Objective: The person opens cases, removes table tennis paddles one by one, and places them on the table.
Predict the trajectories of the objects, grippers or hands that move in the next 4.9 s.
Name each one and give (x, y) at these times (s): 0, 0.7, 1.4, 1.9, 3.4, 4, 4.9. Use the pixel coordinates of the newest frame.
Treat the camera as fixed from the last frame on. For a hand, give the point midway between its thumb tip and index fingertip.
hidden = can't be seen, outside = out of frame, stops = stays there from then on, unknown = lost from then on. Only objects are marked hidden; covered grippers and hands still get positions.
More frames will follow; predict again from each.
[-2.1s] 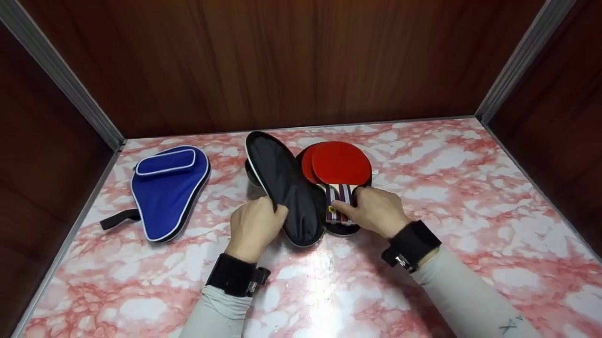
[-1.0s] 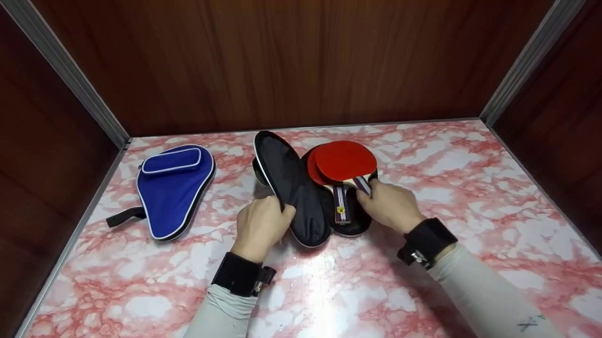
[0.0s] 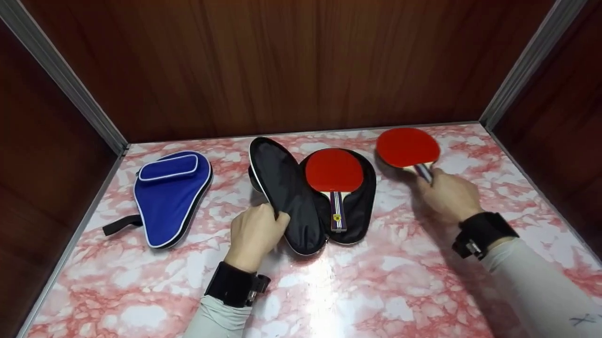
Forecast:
red table tennis paddle: (413, 155) (454, 152) (451, 152) (451, 152) (448, 157) stops
right hand: (429, 179) (466, 173) (465, 179) (465, 181) (343, 207) (346, 209) (357, 205)

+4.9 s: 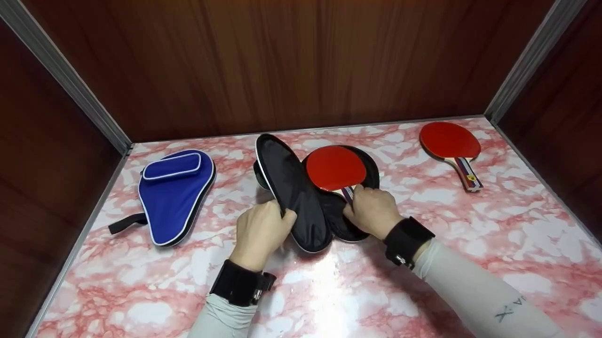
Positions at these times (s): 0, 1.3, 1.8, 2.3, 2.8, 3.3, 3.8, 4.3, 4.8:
red table tennis paddle: (340, 177) (397, 155) (445, 143) (456, 142) (457, 144) stops
green paddle case with black lining: (314, 194) (317, 193) (317, 193) (317, 192) (316, 193) (316, 193) (322, 192) (337, 188) (355, 184)
left hand: (289, 215) (287, 213) (287, 214) (286, 213) (285, 214) (286, 213) (291, 199) (327, 183) (362, 200)
right hand: (360, 201) (419, 182) (460, 170) (470, 169) (471, 169) (476, 169) (460, 153) (419, 167) (410, 172)

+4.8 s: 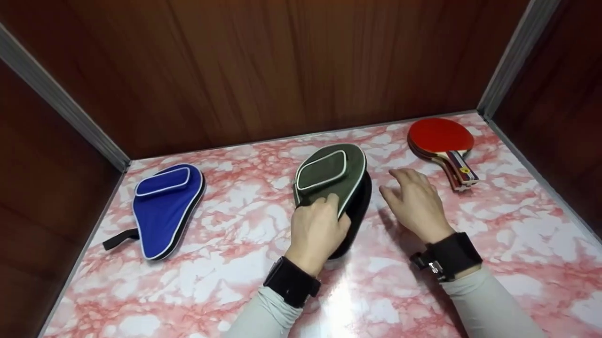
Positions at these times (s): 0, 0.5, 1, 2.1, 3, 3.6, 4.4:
green paddle case with black lining: (333, 191) (337, 198) (336, 201) (290, 182) (245, 175) (239, 176) (245, 180)
left hand: (341, 207) (354, 219) (357, 233) (315, 203) (274, 190) (267, 188) (199, 195)
right hand: (391, 176) (389, 181) (386, 184) (383, 186) (380, 187) (378, 188) (373, 190)

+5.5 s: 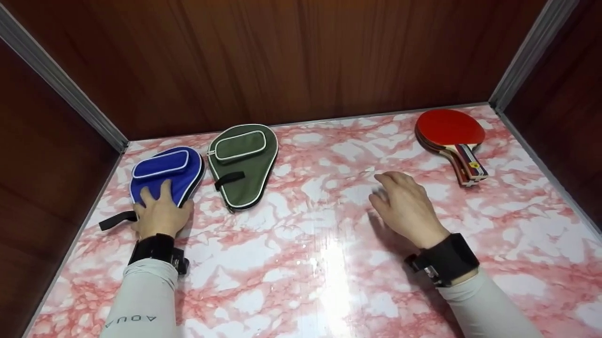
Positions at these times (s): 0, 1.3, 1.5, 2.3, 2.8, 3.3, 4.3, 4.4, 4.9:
blue paddle case: (166, 187) (206, 165) (241, 163) (325, 199) (340, 209) (333, 204) (332, 219) stops
left hand: (185, 187) (219, 179) (250, 182) (322, 215) (332, 230) (328, 220) (349, 221) (348, 223) (347, 227)
right hand: (378, 183) (376, 184) (379, 183) (387, 177) (380, 179) (375, 185) (382, 210) (383, 198) (376, 186)

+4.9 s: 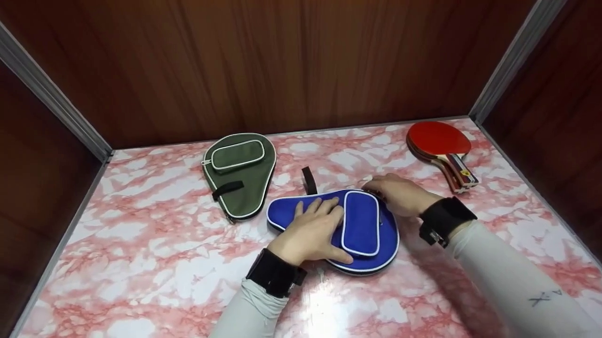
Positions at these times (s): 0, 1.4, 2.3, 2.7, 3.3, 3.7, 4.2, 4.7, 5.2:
right hand: (376, 193) (404, 216) (408, 233) (409, 237) (405, 210) (405, 209) (407, 218) (408, 232) (405, 243)

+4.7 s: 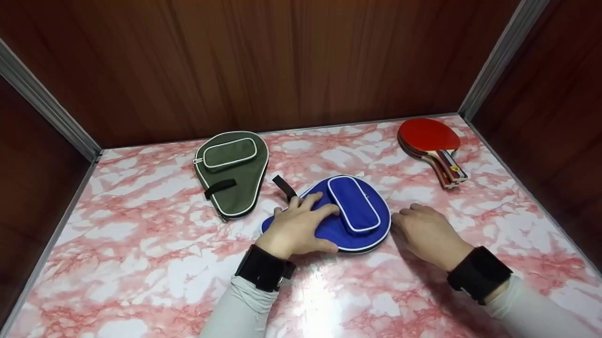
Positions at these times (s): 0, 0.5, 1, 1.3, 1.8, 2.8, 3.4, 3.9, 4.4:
blue paddle case: (333, 216) (333, 216) (334, 214) (333, 208) (331, 205) (331, 205) (330, 203) stops
right hand: (400, 227) (397, 238) (393, 235) (393, 212) (389, 202) (377, 227) (375, 218) (379, 200) (376, 211)

